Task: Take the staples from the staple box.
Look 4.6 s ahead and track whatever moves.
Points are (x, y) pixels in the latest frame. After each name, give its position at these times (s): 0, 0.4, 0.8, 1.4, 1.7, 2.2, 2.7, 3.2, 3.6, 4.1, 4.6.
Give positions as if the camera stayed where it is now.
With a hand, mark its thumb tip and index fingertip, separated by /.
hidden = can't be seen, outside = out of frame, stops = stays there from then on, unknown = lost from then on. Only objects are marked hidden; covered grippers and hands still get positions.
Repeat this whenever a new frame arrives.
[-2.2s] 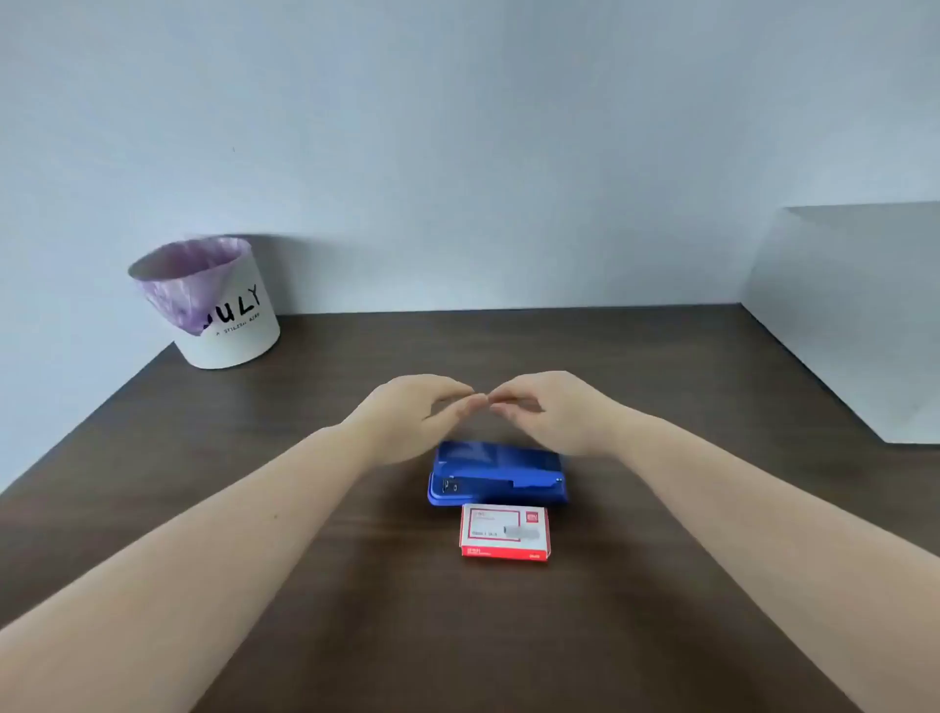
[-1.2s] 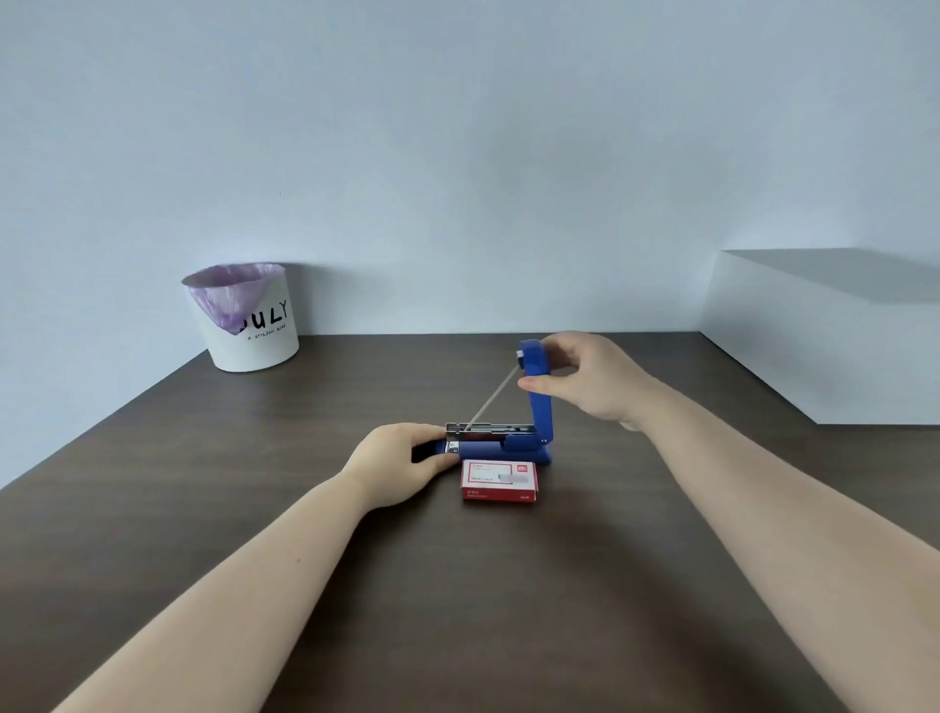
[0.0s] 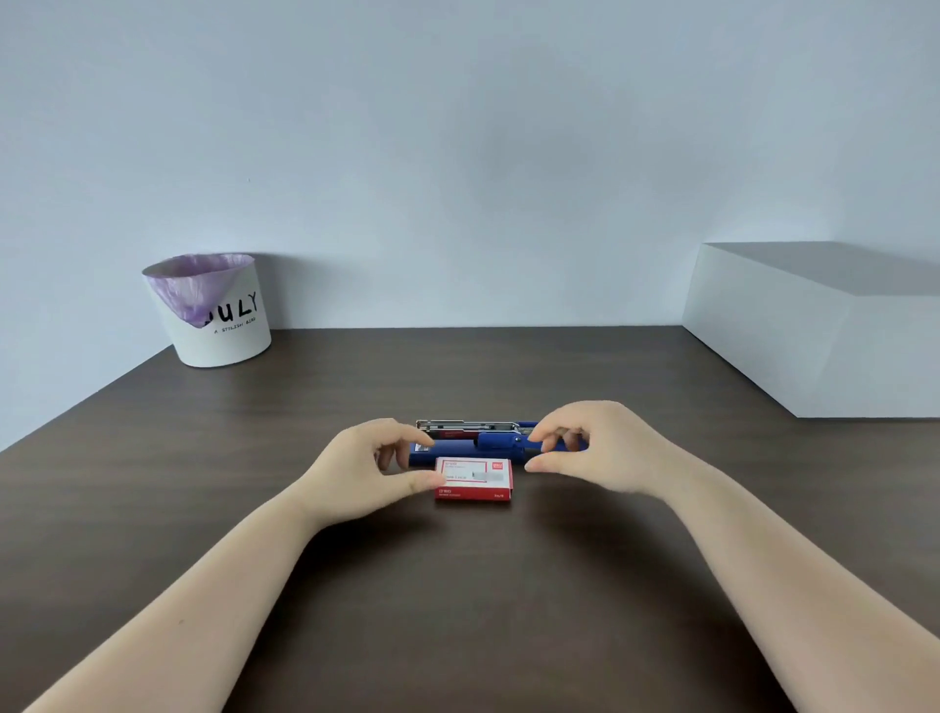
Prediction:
red and white staple box: (474, 478) (475, 480) (471, 480) (454, 461) (452, 451) (449, 451) (451, 454) (452, 467) (460, 481) (465, 487) (466, 487)
silver strip of staples: hidden hidden hidden hidden hidden (508, 475) (511, 478) (557, 426) (535, 449) (535, 439) (555, 415)
left hand: (444, 484)/(438, 447) (467, 500)/(462, 457) (459, 499)/(454, 458) (442, 485)/(441, 441) (441, 475)/(439, 432) (437, 473)/(440, 429) (440, 476)/(443, 433) (442, 485)/(445, 443) (448, 500)/(449, 456) (455, 510)/(454, 466) (458, 510)/(456, 468)
right hand: (527, 463)/(526, 440) (499, 503)/(494, 454) (498, 493)/(495, 467) (528, 501)/(529, 462) (532, 491)/(529, 454) (521, 493)/(507, 448) (509, 464)/(510, 477) (567, 407)/(553, 419) (538, 434)/(527, 445) (540, 428)/(528, 433) (549, 410)/(544, 402)

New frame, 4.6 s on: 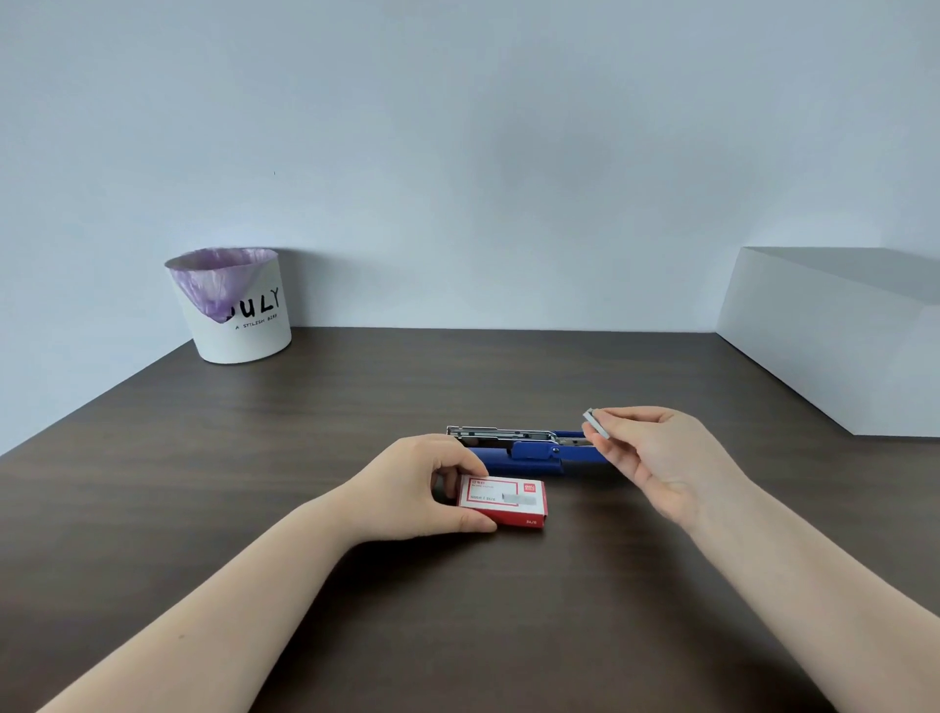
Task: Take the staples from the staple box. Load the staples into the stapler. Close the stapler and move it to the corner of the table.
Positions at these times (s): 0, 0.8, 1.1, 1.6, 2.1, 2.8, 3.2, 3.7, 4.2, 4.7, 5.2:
silver strip of staples: (596, 425) (535, 410) (501, 411) (499, 426) (496, 430) (485, 432) (485, 432) (485, 432) (485, 432) hidden hidden
left hand: (495, 525)/(492, 478) (497, 532)/(497, 463) (463, 453)/(458, 447) (442, 445)/(449, 416) (452, 453)/(458, 421) (452, 455)/(459, 426) (452, 454)/(458, 426) (451, 455)/(456, 428) (449, 464)/(456, 437) (448, 465)/(452, 437) (453, 468)/(442, 425)
right hand: (592, 419)/(587, 411) (535, 411)/(531, 388) (493, 412)/(493, 392) (495, 417)/(494, 396) (492, 424)/(485, 404) (485, 431)/(482, 413) (495, 433)/(497, 447) (517, 441)/(519, 406) (605, 442)/(601, 414) (477, 435)/(454, 399) (521, 442)/(519, 431)

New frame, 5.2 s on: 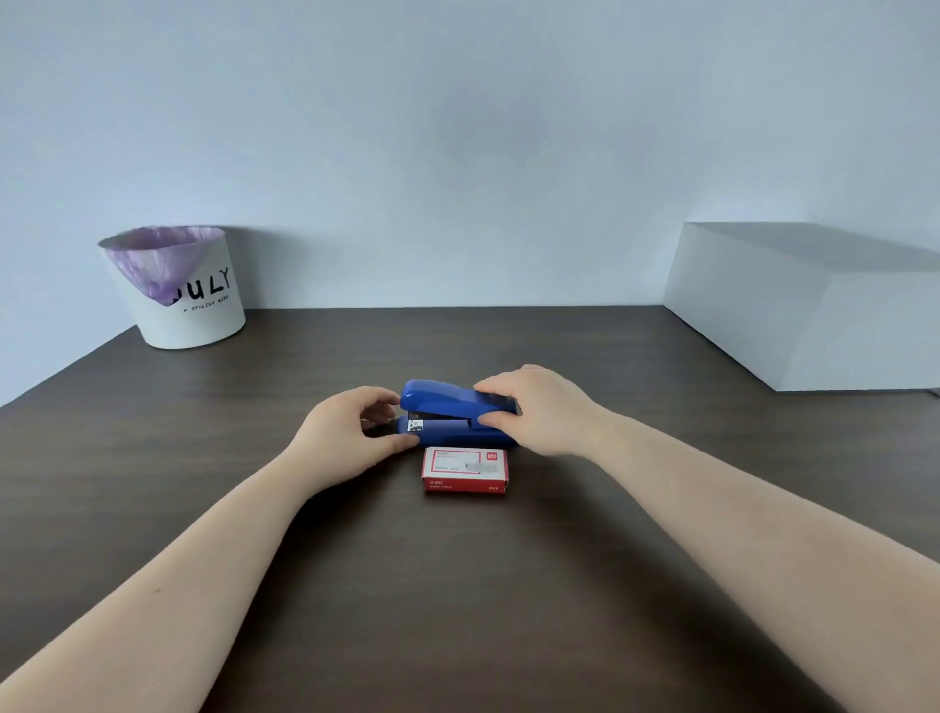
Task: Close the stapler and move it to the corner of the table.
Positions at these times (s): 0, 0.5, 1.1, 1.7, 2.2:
blue stapler: (460, 415) (576, 384) (688, 334) (680, 313) (679, 306)
left hand: (414, 440)/(402, 399) (498, 340)/(489, 351) (638, 355)/(631, 364) (643, 346)/(638, 353) (646, 347)/(641, 354)
right hand: (478, 412)/(477, 402) (598, 389)/(604, 381) (702, 342)/(709, 352) (697, 320)/(696, 326) (702, 325)/(694, 321)

